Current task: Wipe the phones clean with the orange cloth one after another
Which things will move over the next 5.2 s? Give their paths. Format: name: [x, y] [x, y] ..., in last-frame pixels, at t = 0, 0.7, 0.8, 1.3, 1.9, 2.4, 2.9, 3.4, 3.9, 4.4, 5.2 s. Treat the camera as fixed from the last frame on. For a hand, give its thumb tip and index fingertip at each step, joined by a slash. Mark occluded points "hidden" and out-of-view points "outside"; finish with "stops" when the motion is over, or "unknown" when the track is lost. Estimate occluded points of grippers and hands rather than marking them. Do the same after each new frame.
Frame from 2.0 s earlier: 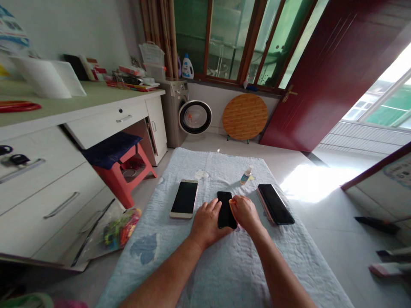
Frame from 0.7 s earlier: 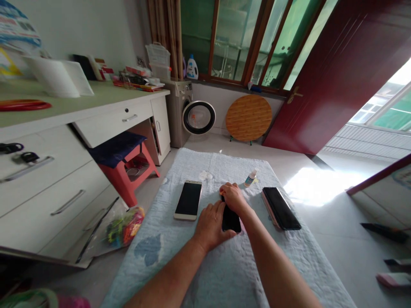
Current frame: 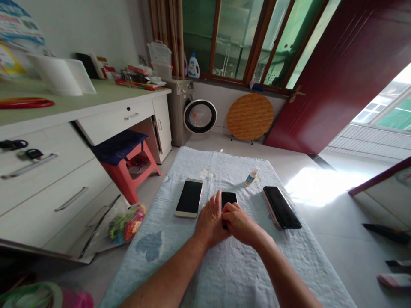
orange cloth: [223, 191] [224, 191] [223, 191] [237, 194] [229, 219] [232, 197] [236, 212] [238, 196] [225, 189] [236, 194] [243, 224]
left hand: [228, 225]/[219, 190] [233, 229]/[228, 203] [234, 229]/[229, 205] [237, 229]/[227, 205] [233, 228]/[227, 205] [230, 228]/[227, 208] stops
right hand: [225, 222]/[223, 229] [225, 189]/[222, 190] [226, 189]/[223, 190] [238, 193]/[235, 194] [231, 219]/[227, 226] [233, 195]/[228, 195] [239, 215]/[231, 211] [240, 197]/[236, 195] [226, 189]/[223, 191] [234, 190]/[234, 195] [242, 221]/[238, 221]

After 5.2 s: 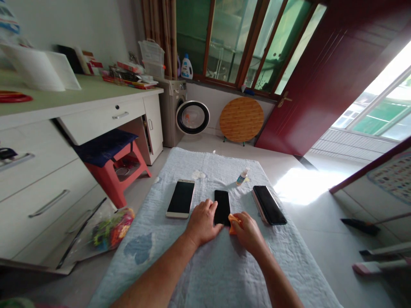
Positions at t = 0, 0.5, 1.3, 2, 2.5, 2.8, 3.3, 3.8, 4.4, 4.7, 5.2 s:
orange cloth: [233, 222] [227, 211] [222, 215] [218, 219] [227, 199] [222, 205] [229, 217] [220, 220] [228, 218] [223, 217] [235, 205]
left hand: [221, 225]/[219, 204] [221, 226]/[218, 205] [220, 225]/[211, 191] [218, 223]/[219, 205] stops
right hand: [233, 219]/[229, 220] [231, 213]/[227, 210] [214, 197]/[212, 200] [222, 219]/[214, 223] [230, 203]/[225, 198] [226, 209]/[218, 207] [233, 218]/[225, 221] [221, 220]/[213, 224] [229, 219]/[224, 220] [224, 219]/[219, 221] [236, 204]/[232, 200]

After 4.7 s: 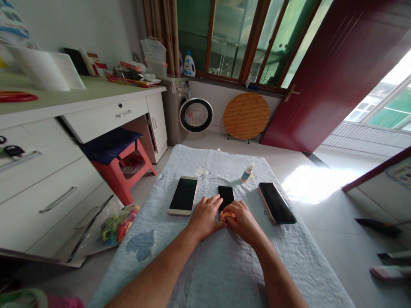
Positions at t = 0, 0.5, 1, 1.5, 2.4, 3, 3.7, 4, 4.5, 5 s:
orange cloth: [227, 215] [239, 202] [231, 198] [225, 207] [225, 223] [243, 226] [238, 200] [230, 205] [244, 202] [241, 202]
small black-screen, silver-backed iPhone: [225, 200] [227, 204] [226, 203] [226, 201] [226, 200] [228, 204] [231, 210] stops
left hand: [228, 222]/[224, 200] [226, 221]/[224, 200] [226, 222]/[224, 200] [222, 221]/[224, 200] [221, 212]/[223, 200] [222, 213]/[225, 200] [223, 218]/[228, 205] [224, 220]/[229, 204] [230, 233]/[228, 207] [232, 232]/[227, 207]
right hand: [228, 217]/[223, 218] [241, 202]/[237, 197] [231, 203]/[226, 198] [231, 211]/[220, 211] [226, 221]/[224, 223] [241, 219]/[240, 220] [239, 195]/[235, 195] [232, 205]/[225, 205] [244, 201]/[240, 200] [242, 205]/[238, 203]

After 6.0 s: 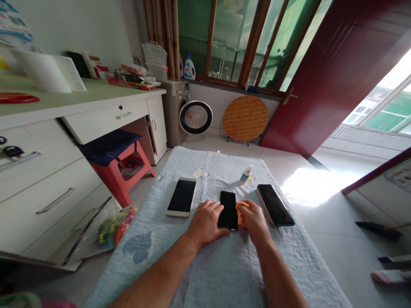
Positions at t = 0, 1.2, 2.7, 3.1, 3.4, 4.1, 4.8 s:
orange cloth: [240, 210] [233, 206] [226, 207] [221, 214] [226, 212] [226, 220] [230, 195]
left hand: [232, 235]/[226, 208] [231, 228]/[223, 201] [226, 226]/[221, 202] [226, 223]/[220, 203] [226, 226]/[220, 203] stops
right hand: [239, 207]/[236, 206] [231, 205]/[232, 198] [227, 210]/[223, 211] [225, 217]/[219, 220] [227, 213]/[221, 214] [227, 220]/[219, 222] [230, 193]/[226, 194]

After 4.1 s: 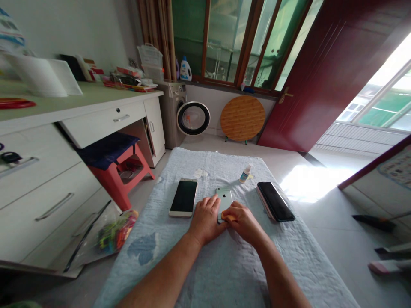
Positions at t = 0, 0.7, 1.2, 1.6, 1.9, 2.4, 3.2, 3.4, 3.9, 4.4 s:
orange cloth: [228, 218] [231, 193] [219, 192] [223, 190] [217, 189] [222, 189] [225, 188] [221, 188] [218, 188] [230, 188]
right hand: [229, 218]/[222, 220] [231, 192]/[227, 193] [221, 194]/[215, 195] [224, 189]/[219, 190] [218, 190]/[213, 193] [225, 189]/[220, 192] [227, 188]/[223, 189] [221, 188]/[217, 190] [218, 188]/[215, 189] [232, 189]/[228, 190]

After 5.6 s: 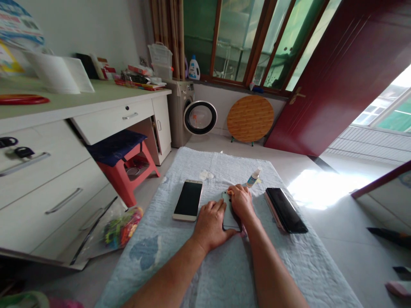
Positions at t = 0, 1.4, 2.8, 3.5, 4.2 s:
orange cloth: [231, 192] [227, 193] [225, 225] [230, 199] [220, 197]
left hand: [240, 233]/[230, 205] [237, 233]/[229, 211] [229, 227]/[218, 191] [240, 235]/[234, 212] [234, 231]/[224, 203]
right hand: [232, 192]/[228, 193] [229, 193]/[224, 196] [229, 225]/[224, 232] [232, 199]/[226, 201] [222, 198]/[215, 196]

